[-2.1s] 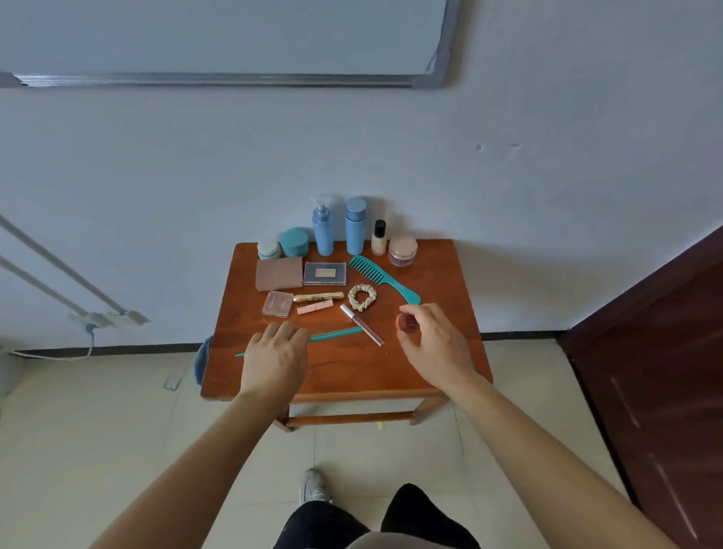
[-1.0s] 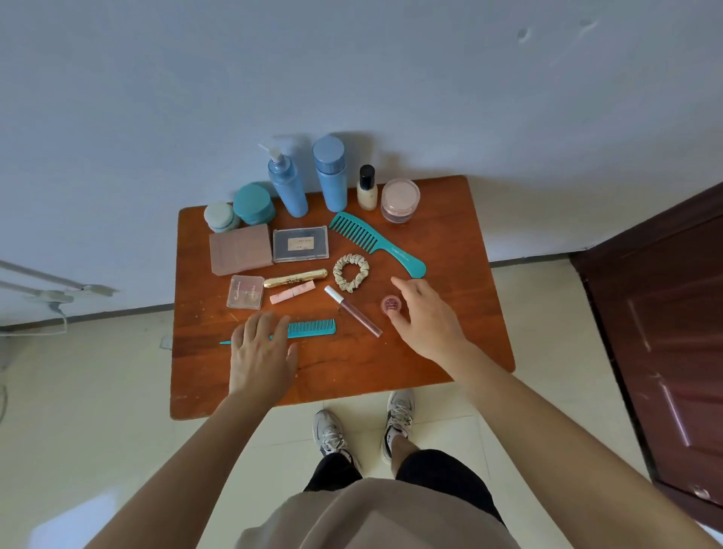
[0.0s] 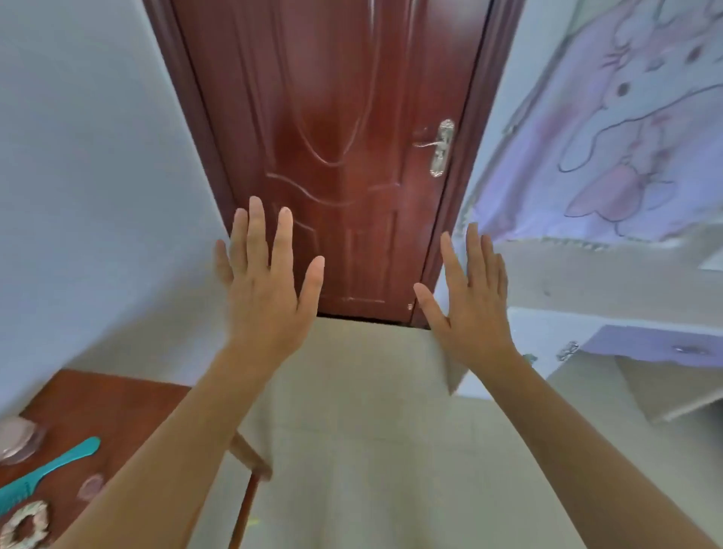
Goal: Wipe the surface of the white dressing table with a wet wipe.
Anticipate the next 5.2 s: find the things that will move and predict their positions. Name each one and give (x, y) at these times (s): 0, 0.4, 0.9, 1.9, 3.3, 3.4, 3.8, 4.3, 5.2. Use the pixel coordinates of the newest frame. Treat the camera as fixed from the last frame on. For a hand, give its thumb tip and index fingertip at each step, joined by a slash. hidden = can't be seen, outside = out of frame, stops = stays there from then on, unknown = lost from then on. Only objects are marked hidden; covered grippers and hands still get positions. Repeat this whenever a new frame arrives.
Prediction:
left hand: (314, 259)/(281, 214) (643, 274)/(621, 225) outside outside outside outside outside outside outside
right hand: (422, 284)/(448, 236) outside outside outside outside outside outside outside outside

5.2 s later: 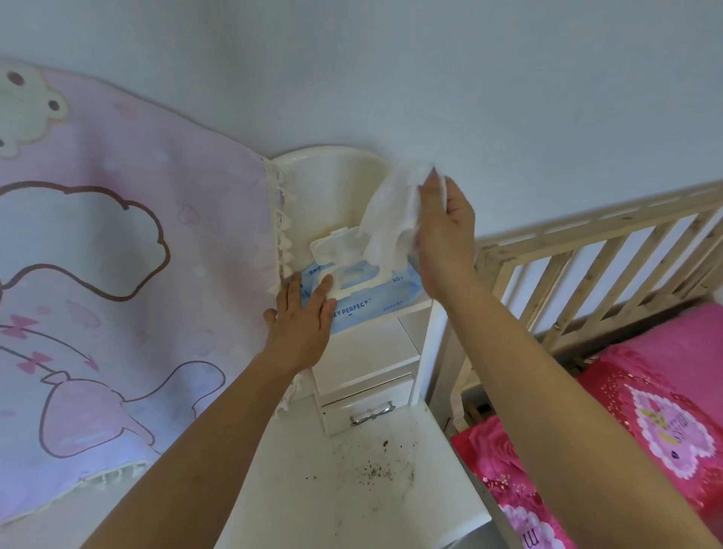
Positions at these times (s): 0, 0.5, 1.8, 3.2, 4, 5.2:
white wet wipe: (392, 217) (391, 384) (410, 471) (418, 416) (418, 409) (408, 428)
left hand: (329, 301)/(326, 276) (351, 390)/(347, 351) (384, 454)/(380, 466) (299, 515)/(287, 499) (292, 517)/(287, 498) (288, 520)/(288, 504)
right hand: (428, 174)/(406, 189) (388, 340)/(381, 346) (428, 448)/(427, 457) (437, 429)/(431, 412) (425, 443)/(417, 418) (429, 442)/(420, 426)

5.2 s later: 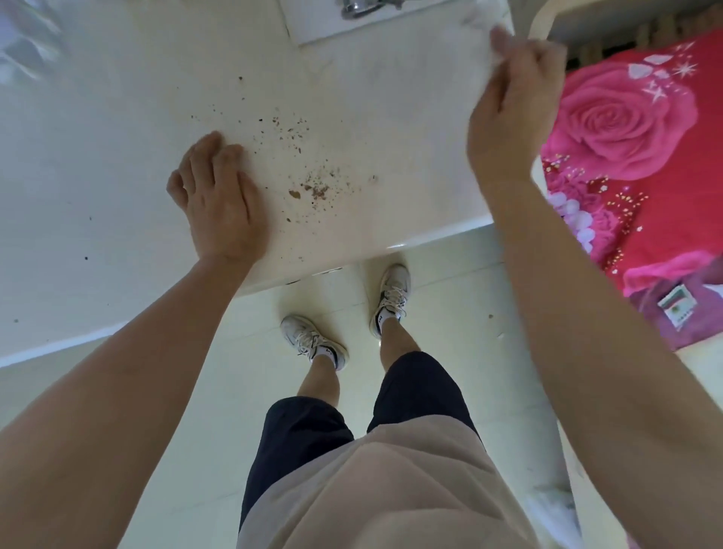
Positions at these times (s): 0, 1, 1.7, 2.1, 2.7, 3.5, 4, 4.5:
white wet wipe: (480, 25) (369, 142) (363, 124) (192, 216) (169, 114) (102, 120) (59, 124) (149, 184)
left hand: (235, 177)/(235, 155) (125, 250)/(134, 218) (102, 229)/(131, 209) (76, 213)/(111, 181) (47, 190)/(65, 156) (31, 194)/(63, 152) (30, 180)/(64, 150) (46, 197)/(64, 155)
right hand: (508, 73)/(498, 36) (391, 189)/(390, 149) (387, 114)/(381, 75) (255, 245)/(215, 220) (226, 151)/(193, 134) (239, 23)/outside (90, 106)/(94, 127) (195, 204)/(160, 186)

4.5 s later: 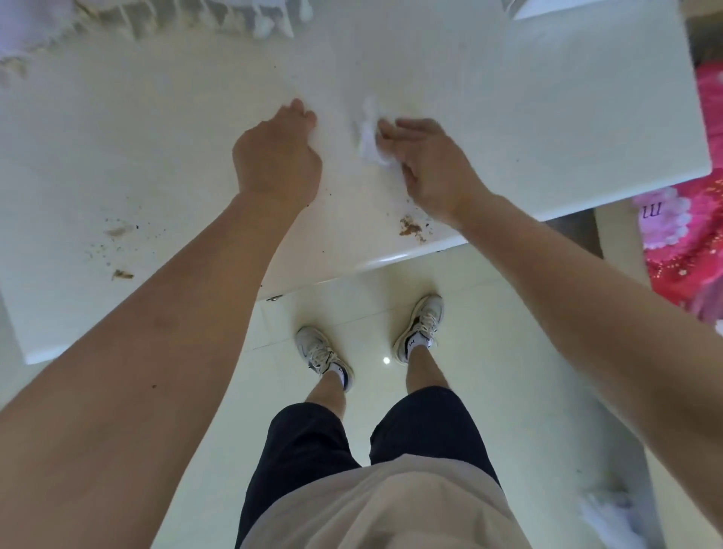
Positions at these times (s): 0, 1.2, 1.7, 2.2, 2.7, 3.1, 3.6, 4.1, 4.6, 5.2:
white wet wipe: (372, 136) (591, 111) (421, 98) (313, 254) (422, 33) (317, 266) (284, 129) (472, 126) (248, 238) (185, 232)
left hand: (294, 138)/(305, 102) (275, 180)/(277, 157) (276, 177)/(282, 153) (222, 176)/(239, 133) (221, 155)/(223, 117) (216, 155)/(225, 116) (211, 153)/(224, 112) (220, 151)/(226, 113) (124, 122)/(152, 94) (112, 136)/(122, 92)
right hand: (416, 156)/(379, 140) (604, 138)/(602, 107) (459, 119)/(449, 100) (367, 256)/(323, 244) (433, 54)/(426, 46) (362, 244)/(320, 253) (336, 140)/(297, 130) (496, 165)/(485, 120) (298, 251)/(263, 227) (244, 244)/(211, 219)

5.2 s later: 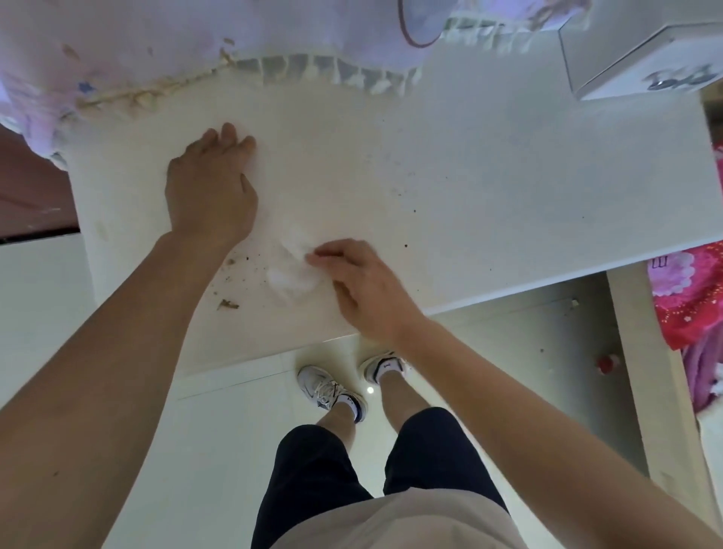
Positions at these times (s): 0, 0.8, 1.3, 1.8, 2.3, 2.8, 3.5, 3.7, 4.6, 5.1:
white wet wipe: (293, 266) (366, 95) (289, 102) (181, 128) (144, 237) (260, 134) (172, 118) (82, 261) (237, 380) (191, 368)
left hand: (234, 171)/(244, 132) (218, 164)/(241, 133) (161, 160)/(193, 134) (66, 221)/(90, 184) (67, 226)/(82, 199) (65, 242)/(85, 197) (73, 213)/(95, 208) (66, 226)/(86, 204) (81, 344)/(91, 283) (75, 348)/(93, 282)
right hand: (347, 280)/(317, 255) (412, 117)/(387, 101) (341, 127)/(320, 83) (237, 149)/(208, 118) (212, 242)/(160, 225) (287, 161)/(280, 140) (227, 173)/(193, 141) (164, 256)/(119, 267) (288, 347)/(243, 358) (314, 134)/(285, 91)

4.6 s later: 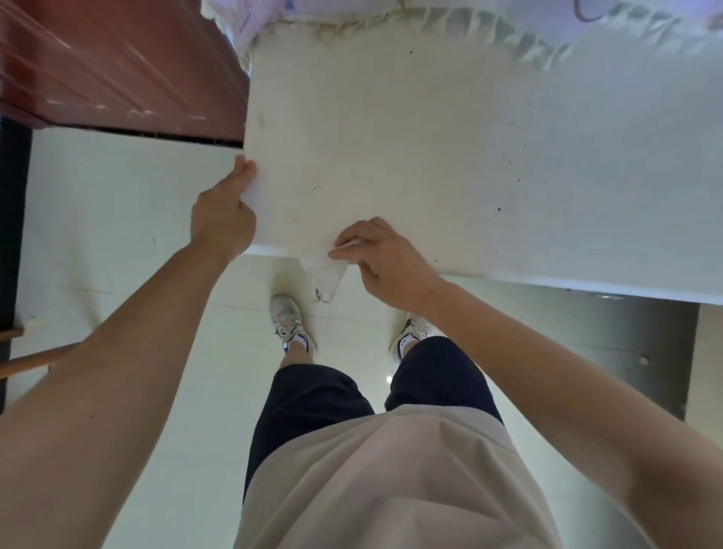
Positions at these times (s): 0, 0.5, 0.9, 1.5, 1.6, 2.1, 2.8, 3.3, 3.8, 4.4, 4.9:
white wet wipe: (324, 269) (293, 248) (269, 231) (498, 175) (421, 205) (558, 128) (402, 192) (322, 233) (440, 176) (250, 222) (273, 67)
left hand: (227, 200)/(245, 158) (222, 202)/(248, 157) (222, 204)/(250, 161) (229, 203)/(251, 165) (228, 202)/(251, 166) (228, 206)/(250, 166) (228, 202)/(248, 165) (203, 168)/(254, 194) (190, 166)/(248, 197) (181, 152)/(238, 187) (188, 165)/(237, 188)
right hand: (371, 259)/(334, 254) (453, 84)/(439, 41) (330, 252)/(287, 238) (511, 238)/(508, 199) (442, 270)/(435, 223) (520, 181)/(542, 149) (431, 230)/(441, 194) (320, 278)/(318, 241) (441, 210)/(445, 196) (280, 227)/(275, 204) (301, 121)/(287, 78)

